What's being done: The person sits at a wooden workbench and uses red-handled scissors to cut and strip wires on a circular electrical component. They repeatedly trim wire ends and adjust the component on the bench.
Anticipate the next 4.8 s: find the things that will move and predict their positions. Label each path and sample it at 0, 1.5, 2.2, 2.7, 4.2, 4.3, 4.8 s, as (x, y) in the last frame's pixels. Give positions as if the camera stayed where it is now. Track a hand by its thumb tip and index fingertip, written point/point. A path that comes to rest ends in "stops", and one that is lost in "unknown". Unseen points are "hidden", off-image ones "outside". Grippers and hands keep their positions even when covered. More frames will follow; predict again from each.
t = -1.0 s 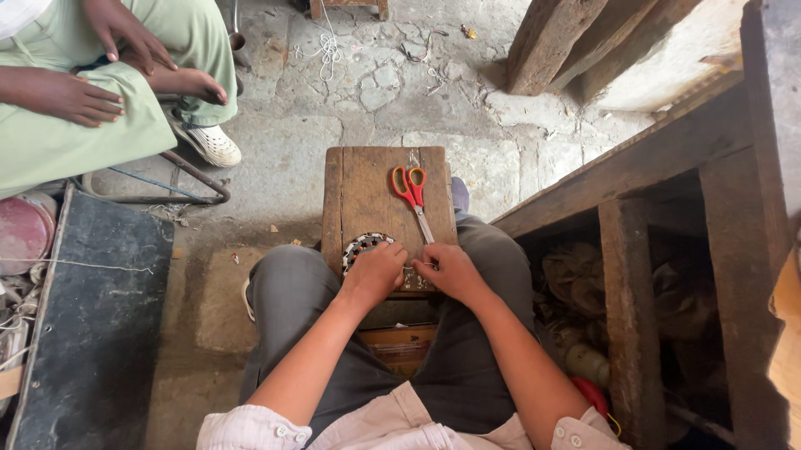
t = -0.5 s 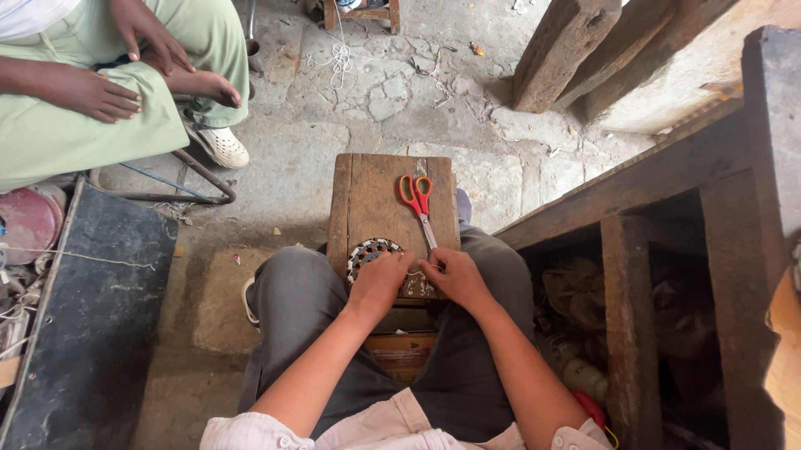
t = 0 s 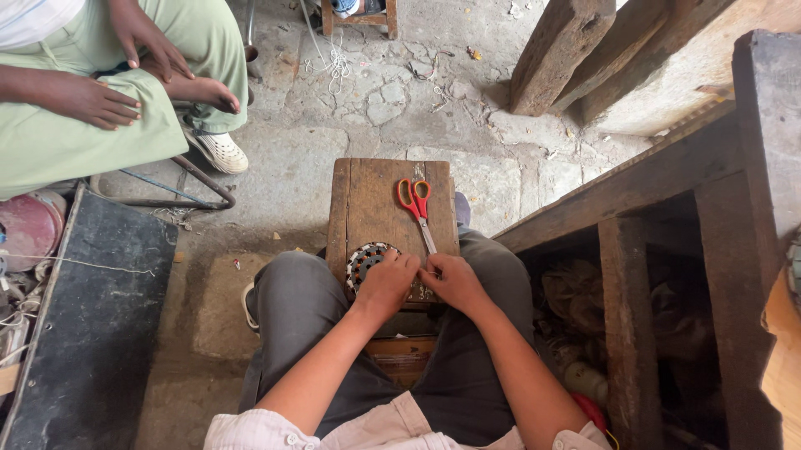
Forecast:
left hand: (406, 281)/(411, 267) (402, 279)/(399, 270) (397, 267)/(393, 259) (395, 279)/(393, 259) (397, 273)/(397, 263) (396, 271)/(396, 257) (401, 259)/(403, 248)
right hand: (419, 272)/(438, 276) (433, 259)/(445, 259) (407, 287)/(408, 273) (402, 276)/(405, 272) (404, 266)/(412, 279) (405, 267)/(414, 281) (409, 259)/(413, 273)

